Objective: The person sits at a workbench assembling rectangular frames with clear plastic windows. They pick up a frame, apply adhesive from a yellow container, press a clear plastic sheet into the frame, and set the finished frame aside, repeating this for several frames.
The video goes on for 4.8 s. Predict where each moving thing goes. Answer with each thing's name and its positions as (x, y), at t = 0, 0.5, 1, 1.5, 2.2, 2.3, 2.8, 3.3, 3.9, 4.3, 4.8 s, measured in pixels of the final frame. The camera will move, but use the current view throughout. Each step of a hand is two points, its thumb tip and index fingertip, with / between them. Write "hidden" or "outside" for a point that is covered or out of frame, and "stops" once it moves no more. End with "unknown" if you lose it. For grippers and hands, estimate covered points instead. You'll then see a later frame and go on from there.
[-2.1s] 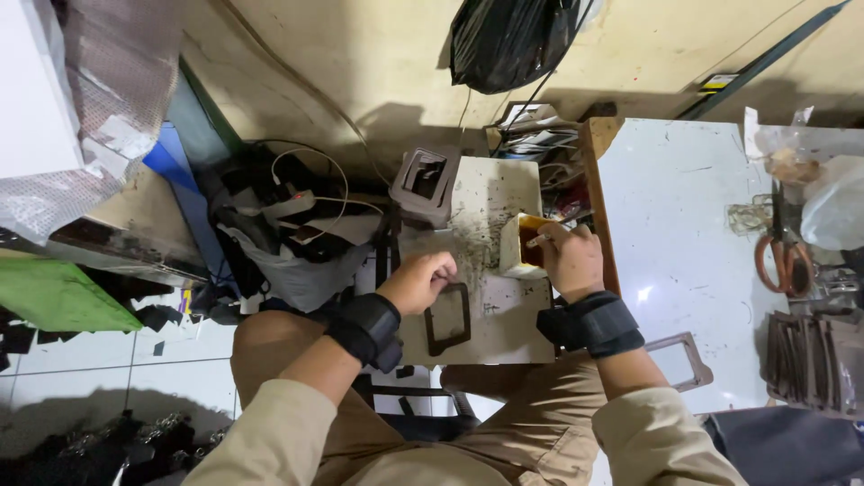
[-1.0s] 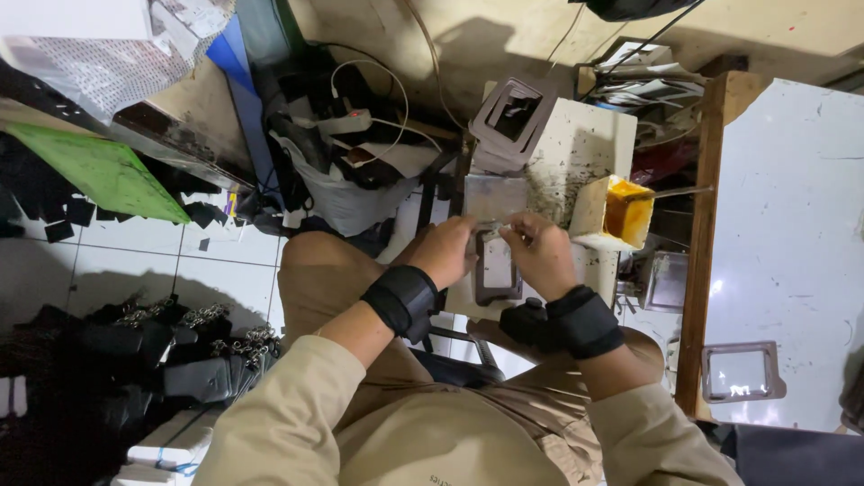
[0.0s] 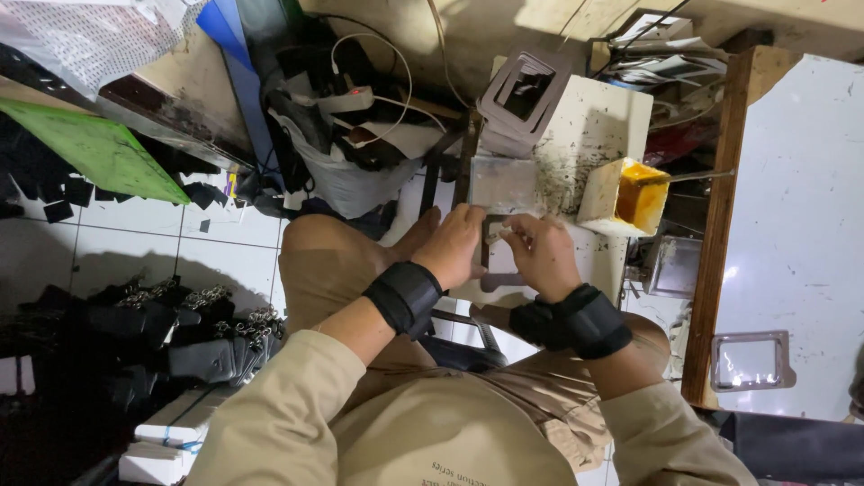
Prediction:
small white glue applicator: (501, 232) (498, 259) (563, 242) (628, 189) (603, 233) (557, 239) (497, 236) (491, 240) (485, 267) (556, 245) (637, 224)
left hand: (490, 272)/(484, 220) (490, 295)/(485, 215) (482, 289)/(480, 227) (466, 275)/(461, 246) (467, 238)/(467, 225) (471, 236)/(469, 224) (476, 237)/(467, 232) (471, 234)/(465, 232) (477, 235)/(464, 233) (469, 244)/(464, 232) (512, 224)/(521, 218)
right hand: (505, 236)/(507, 226) (502, 259)/(497, 254) (562, 242)/(567, 239) (634, 191)/(641, 179) (620, 226)/(614, 210) (573, 239)/(568, 227) (500, 234)/(505, 226) (499, 242)/(501, 234) (492, 269)/(488, 268) (561, 251)/(562, 239) (649, 226)/(656, 218)

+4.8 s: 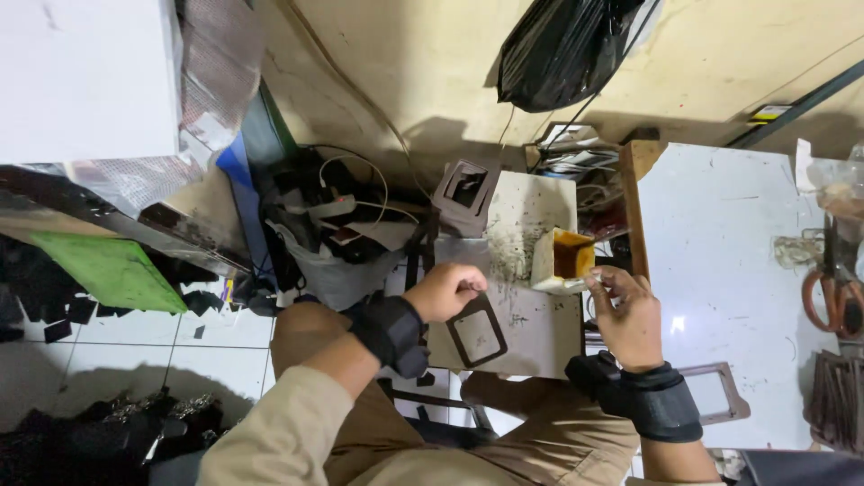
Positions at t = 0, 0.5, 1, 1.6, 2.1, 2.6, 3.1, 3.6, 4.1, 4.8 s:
left hand: (478, 293)/(485, 288) (456, 265)/(450, 241) (460, 281)/(450, 252) (453, 269)/(448, 246) (457, 269)/(447, 246) (456, 278)/(453, 262) (456, 268)/(457, 263) (482, 262)/(476, 277) (450, 259)/(447, 249) (453, 259)/(448, 263)

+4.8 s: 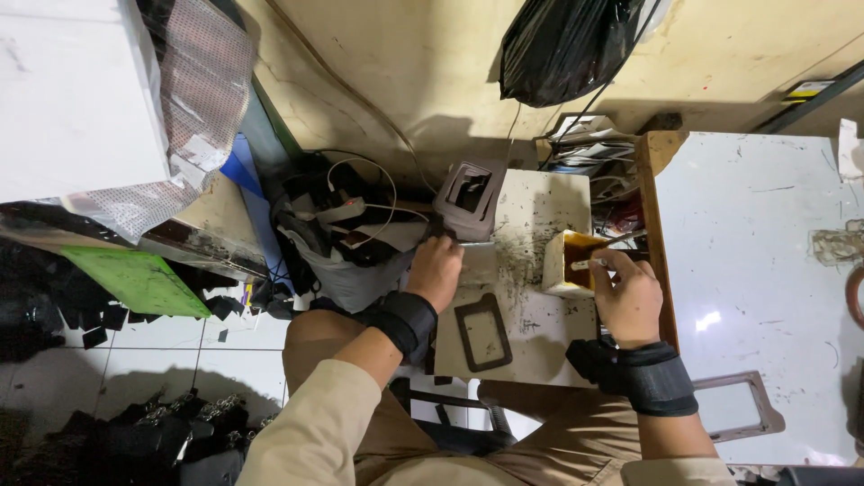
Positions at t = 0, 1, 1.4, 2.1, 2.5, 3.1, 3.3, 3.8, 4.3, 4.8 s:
left hand: (458, 259)/(454, 263) (462, 271)/(447, 241) (465, 272)/(446, 249) (453, 287)/(445, 267) (461, 269)/(455, 264) (453, 269)/(442, 249) stops

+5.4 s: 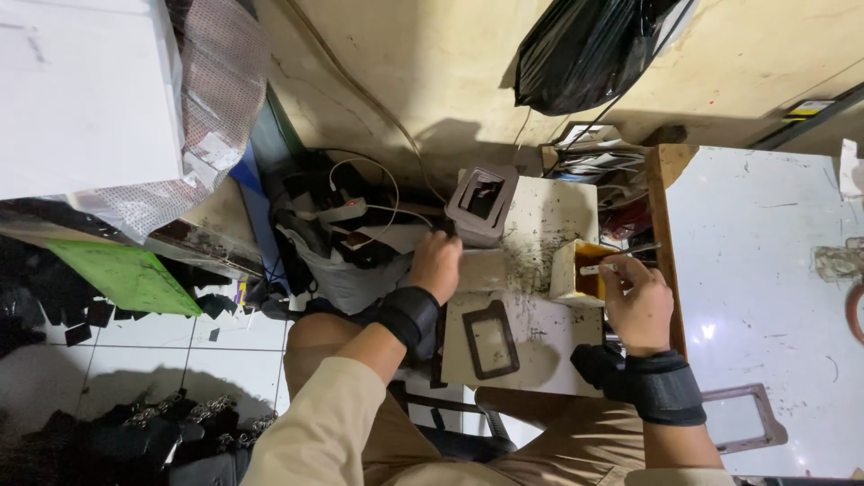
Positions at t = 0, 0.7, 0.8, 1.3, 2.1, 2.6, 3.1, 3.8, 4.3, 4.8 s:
small white glue applicator: (594, 270) (594, 269) (594, 269) (596, 268) (588, 268) (596, 282) (593, 302) (556, 304) (554, 307) (552, 315)
clear plastic sheet: hidden (480, 264) (481, 265) (484, 270) (502, 300) (506, 312) (508, 318) stops
left hand: (457, 257)/(454, 257) (478, 271)/(467, 255) (476, 265)/(472, 256) (482, 278)/(478, 271) (499, 295)/(498, 286) (505, 310)/(507, 298) (515, 330)/(527, 314) (519, 339)/(533, 323) (518, 335)/(532, 320) (512, 325)/(527, 313)
right hand: (602, 271)/(605, 266) (606, 271)/(610, 263) (605, 272)/(610, 264) (604, 271)/(607, 262) (594, 270)/(595, 261) (603, 271)/(604, 263) (606, 300)/(604, 282) (572, 306)/(567, 291) (565, 308)/(560, 293) (564, 316)/(557, 301)

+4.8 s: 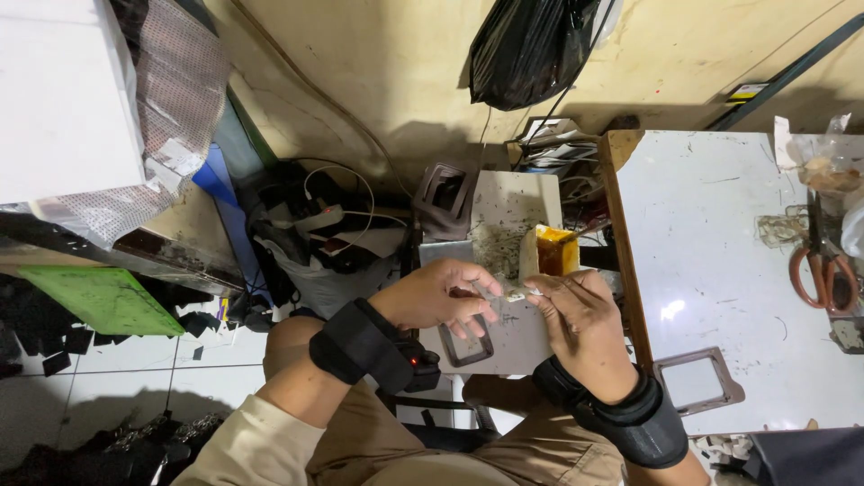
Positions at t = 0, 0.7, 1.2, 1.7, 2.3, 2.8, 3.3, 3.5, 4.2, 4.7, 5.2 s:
small white glue applicator: (520, 296) (525, 303) (550, 302) (538, 294) (527, 303) (525, 297) (565, 260) (563, 261) (567, 273) (541, 270) (533, 277)
clear plastic sheet: (487, 300) (493, 296) (493, 287) (500, 286) (501, 294) (496, 292) (466, 274) (465, 273) (479, 270) (492, 285) (489, 285)
left hand: (485, 309)/(500, 298) (485, 301)/(497, 298) (486, 293)/(496, 285) (489, 290)/(498, 284) (483, 288)/(494, 282) (477, 288)/(489, 280) (464, 284)/(467, 267) (462, 281)/(468, 271) (475, 285)/(479, 269) (491, 301)/(496, 278) (489, 298)/(495, 274)
right hand: (531, 295)/(524, 282) (538, 310)/(529, 291) (562, 315)/(560, 297) (551, 307)/(547, 287) (534, 308)/(529, 291) (536, 308)/(531, 288) (571, 263)/(572, 256) (567, 262)/(567, 255) (578, 270)/(578, 261) (552, 270)/(557, 255) (546, 276)/(544, 266)

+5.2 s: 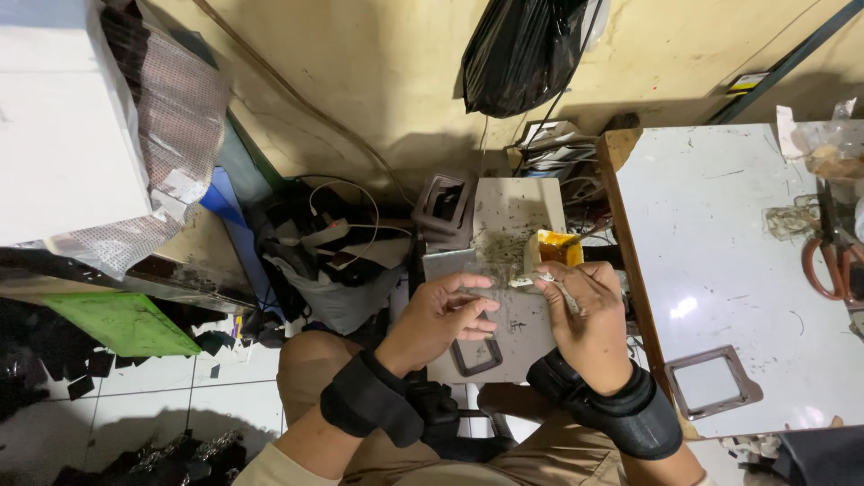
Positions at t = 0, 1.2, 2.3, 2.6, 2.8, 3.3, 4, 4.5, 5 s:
small white glue applicator: (525, 282) (525, 304) (565, 266) (556, 263) (554, 268) (561, 275) (532, 289) (522, 319) (557, 279)
clear plastic sheet: (485, 292) (487, 279) (458, 280) (465, 278) (459, 278) (478, 280) (486, 286) (485, 286) (451, 258)
left hand: (485, 305)/(491, 280) (477, 290)/(485, 276) (465, 287)/(457, 278) (462, 288)/(454, 283) (461, 286)/(450, 283) (472, 296)/(478, 282) (484, 310)/(489, 295) (482, 300)/(487, 284) (468, 271)/(472, 257)
right hand: (538, 280)/(536, 271) (539, 312)/(539, 294) (573, 267)/(576, 261) (561, 263)/(561, 255) (559, 268)/(558, 258) (578, 281)/(576, 268) (547, 295)/(545, 278) (534, 327)/(536, 307) (573, 286)/(576, 279)

